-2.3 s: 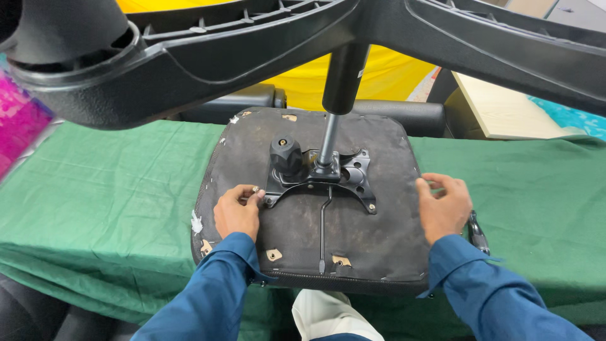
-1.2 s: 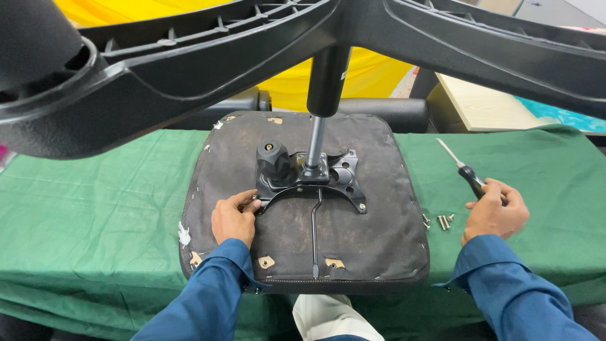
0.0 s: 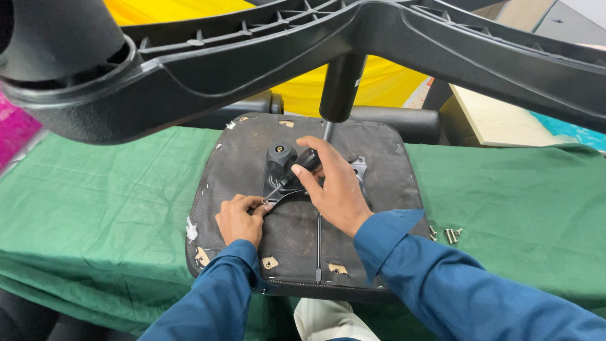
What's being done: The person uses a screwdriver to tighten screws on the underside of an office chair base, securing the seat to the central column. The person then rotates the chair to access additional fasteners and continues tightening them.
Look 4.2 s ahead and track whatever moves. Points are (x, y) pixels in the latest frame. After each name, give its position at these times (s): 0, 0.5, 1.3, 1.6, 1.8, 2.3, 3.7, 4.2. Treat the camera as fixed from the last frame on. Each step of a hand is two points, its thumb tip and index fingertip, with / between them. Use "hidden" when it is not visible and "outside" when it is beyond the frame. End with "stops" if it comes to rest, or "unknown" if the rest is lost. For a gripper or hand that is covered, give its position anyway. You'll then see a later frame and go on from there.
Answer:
black-handled screwdriver: (292, 174) (281, 167) (264, 164) (265, 161) (265, 164) (268, 162) (264, 168) (266, 169)
right hand: (296, 170)/(302, 141) (280, 164)/(280, 127) (253, 155)/(246, 125) (260, 152)/(253, 114) (257, 152)/(251, 122) (262, 146)/(258, 117) (265, 158)/(254, 123) (265, 152)/(256, 117)

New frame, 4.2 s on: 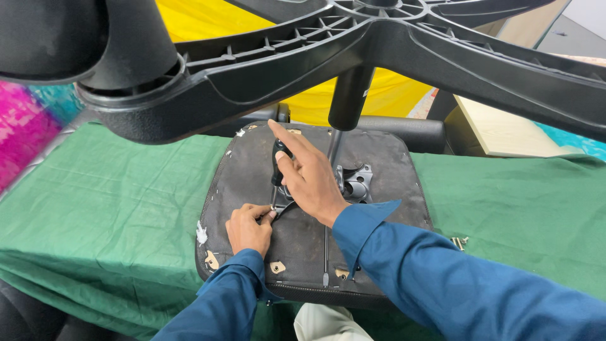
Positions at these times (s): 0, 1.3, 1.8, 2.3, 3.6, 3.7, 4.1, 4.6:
right hand: (277, 158)/(269, 124) (274, 157)/(272, 135) (274, 157)/(273, 136) (280, 155)/(275, 128) (268, 161)/(264, 139) stops

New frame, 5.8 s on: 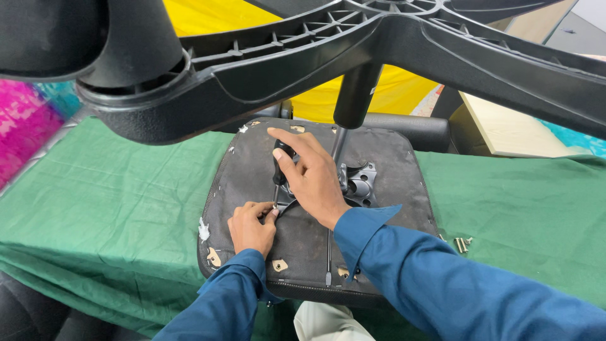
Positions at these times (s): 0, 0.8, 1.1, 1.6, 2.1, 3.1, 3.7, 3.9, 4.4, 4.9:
right hand: (278, 155)/(272, 131) (280, 151)/(277, 131) (287, 153)/(280, 128) (288, 151)/(283, 120) (288, 152)/(279, 123) (275, 155)/(274, 137) (273, 152)/(270, 132) (280, 148)/(272, 122) (270, 151)/(269, 128) (277, 152)/(273, 130)

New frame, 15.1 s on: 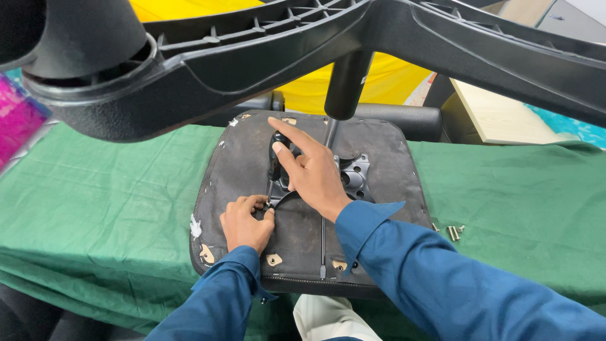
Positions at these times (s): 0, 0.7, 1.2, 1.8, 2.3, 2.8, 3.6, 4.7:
right hand: (279, 152)/(273, 124) (272, 153)/(267, 130) (281, 148)/(273, 123) (274, 150)/(270, 127) (285, 147)/(280, 118) (281, 147)/(273, 123) (271, 155)/(263, 132) (275, 149)/(268, 128)

